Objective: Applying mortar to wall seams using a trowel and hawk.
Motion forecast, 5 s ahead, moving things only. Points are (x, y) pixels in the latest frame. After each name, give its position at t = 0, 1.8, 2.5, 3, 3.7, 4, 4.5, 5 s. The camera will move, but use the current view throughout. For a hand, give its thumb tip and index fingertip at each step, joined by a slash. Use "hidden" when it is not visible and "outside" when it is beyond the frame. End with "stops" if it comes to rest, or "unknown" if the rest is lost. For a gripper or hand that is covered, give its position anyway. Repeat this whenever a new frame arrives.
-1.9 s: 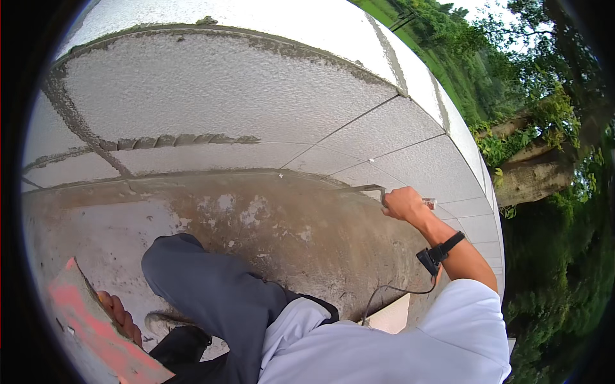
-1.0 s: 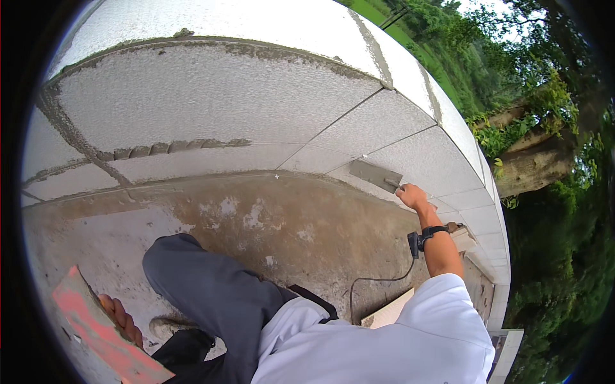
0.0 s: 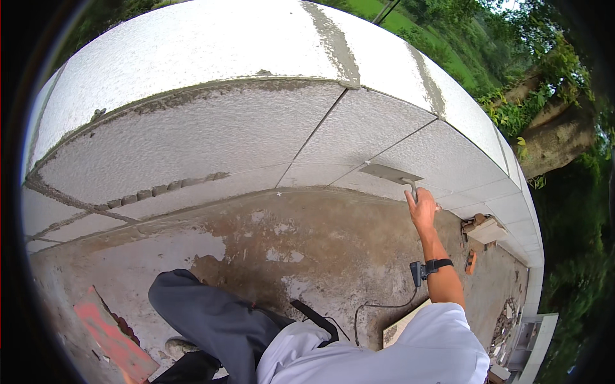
steel trowel: (397, 177) (410, 173) (398, 176) (394, 183) (331, 216) (203, 227) (196, 274) (160, 289)
red rectangular mortar hawk: (113, 336) (115, 340) (114, 338) (114, 336) (117, 337) (118, 314) (100, 319) (102, 344)
right hand: (406, 192)/(417, 195) (414, 192)/(423, 193) (409, 200)/(416, 198) (405, 210)/(414, 205) (343, 236)/(354, 224) (255, 295)/(258, 280) (225, 295)/(212, 282) (188, 316)/(198, 307)

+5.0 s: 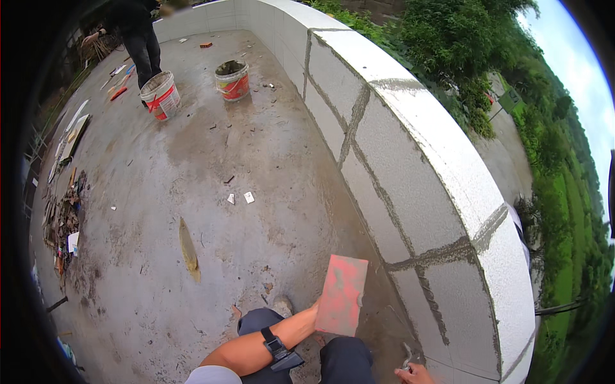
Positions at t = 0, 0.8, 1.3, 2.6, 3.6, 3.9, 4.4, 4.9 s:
steel trowel: (405, 349) (166, 95) (119, 84) (176, 73) (169, 123) (173, 158) (260, 280) outside
red rectangular mortar hawk: (342, 295) (135, 107) (104, 93) (162, 59) (189, 100) (196, 131) (274, 249) (335, 381)
red and white bucket of mortar: (232, 81) (232, 81) (232, 81) (239, 78) (214, 79) (179, 106) (157, 238) outside
left hand: (341, 287)/(355, 295) (148, 91)/(163, 92) (115, 86)/(121, 88) (160, 68)/(170, 64) (185, 104)/(183, 103) (198, 135)/(188, 132) (278, 254)/(260, 252) outside
right hand: (401, 371)/(404, 374) (160, 97)/(185, 102) (235, 45)/(242, 51) (221, 80)/(230, 82) (205, 74)/(208, 74) (164, 110)/(167, 108) (146, 231)/(147, 227) outside

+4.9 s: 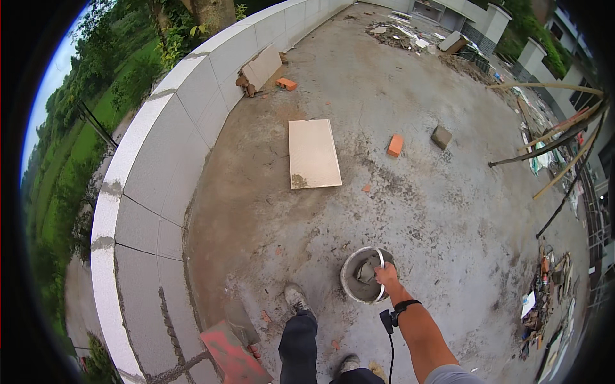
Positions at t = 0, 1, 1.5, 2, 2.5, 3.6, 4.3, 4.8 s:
steel trowel: (242, 326) (375, 240) (375, 240) (357, 248) (373, 225) (254, 185) (114, 220) (76, 191)
red rectangular mortar hawk: (232, 356) (270, 277) (288, 299) (279, 301) (295, 230) (148, 260) (92, 291) (87, 234)
red and white bucket of mortar: (367, 275) (357, 245) stops
left hand: (234, 347)/(247, 349) (266, 270)/(279, 266) (282, 294)/(290, 292) (271, 295)/(282, 293) (289, 222)/(294, 219) (152, 254)/(150, 238) (85, 283)/(86, 268) (80, 241)/(87, 228)
right hand: (376, 268)/(378, 269) (403, 276)/(401, 272) (379, 252)/(386, 251) (360, 257)/(364, 253) (405, 252)/(403, 244) (281, 197)/(269, 191) (121, 175)/(132, 168) (81, 138)/(89, 141)

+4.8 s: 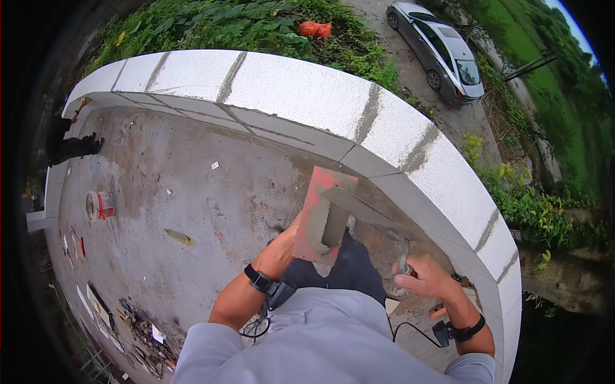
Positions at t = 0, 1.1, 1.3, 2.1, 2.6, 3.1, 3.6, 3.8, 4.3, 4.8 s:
steel trowel: (373, 221) (399, 228) (395, 241) (394, 217) (359, 174) (365, 163) (370, 157) (374, 157) (358, 171) (370, 159)
red rectangular mortar hawk: (325, 215) (339, 244) (338, 230) (334, 242) (308, 217) (300, 210) stops
left hand: (324, 197)/(338, 206) (333, 231)/(345, 234) (338, 231)/(346, 232) (334, 231)/(346, 227) (307, 213)/(311, 214) (298, 208)/(301, 207) (305, 214)/(307, 213) (300, 209)/(304, 210) stops
right hand: (394, 280)/(397, 272) (422, 244)/(425, 230) (421, 249)/(420, 237) (417, 239)/(419, 224) (368, 192)/(373, 191) (369, 182)/(376, 183) (374, 180)/(381, 183) (379, 179)/(384, 182) (369, 189)/(377, 187) (373, 180)/(382, 181)

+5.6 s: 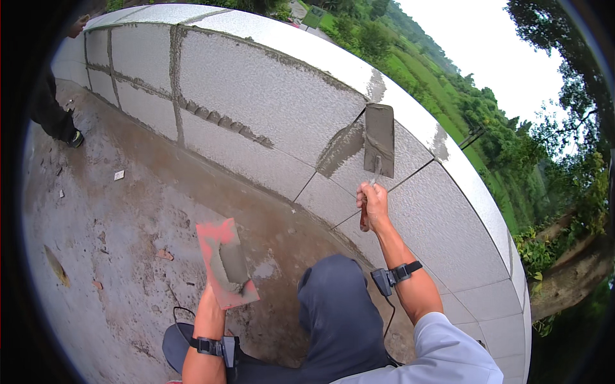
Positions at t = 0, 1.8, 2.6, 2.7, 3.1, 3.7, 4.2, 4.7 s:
steel trowel: (379, 151) (397, 148) (444, 195) (447, 196) (399, 219) (316, 258) (436, 200) (423, 215)
red rectangular mortar hawk: (227, 263) (225, 259) (226, 252) (229, 251) (244, 246) (233, 243) (238, 242) (239, 246)
left hand: (236, 267)/(237, 263) (221, 245)/(234, 245) (244, 269)/(243, 257) (246, 270)/(245, 258) (233, 234)/(251, 239) (232, 241)/(250, 237) (248, 252)/(258, 244) (255, 258)/(255, 240)
right hand: (363, 184)/(359, 192) (411, 192)/(427, 190) (446, 238)/(459, 236) (451, 236)/(463, 234) (424, 265)/(434, 261) (369, 268)/(388, 252) (439, 243)/(451, 242) (423, 250)/(434, 250)

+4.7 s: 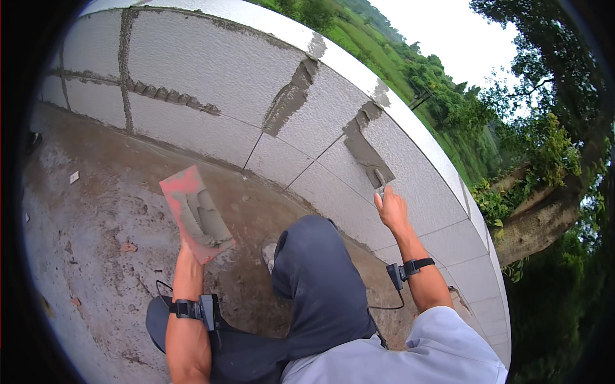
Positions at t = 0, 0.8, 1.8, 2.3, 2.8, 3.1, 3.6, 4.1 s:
steel trowel: (371, 162) (270, 197) (361, 172) (344, 180) (257, 213) (265, 234) (313, 220) (374, 115)
red rectangular mortar hawk: (197, 214) (201, 215) (189, 217) (201, 213) (194, 215) (210, 211) (212, 208) (219, 201)
left hand: (214, 223)/(212, 206) (192, 201)/(211, 202) (181, 210)/(198, 209) (192, 200)/(207, 201) (187, 199)/(200, 196) (200, 197)/(215, 198) (203, 191)/(218, 189) (208, 182)/(226, 181)
right hand: (376, 196)/(387, 195) (333, 195)/(342, 186) (375, 201)/(386, 198) (361, 209)/(366, 212) (293, 215)/(310, 218) (298, 207)/(313, 194) (343, 204)/(354, 191) (397, 98)/(406, 98)

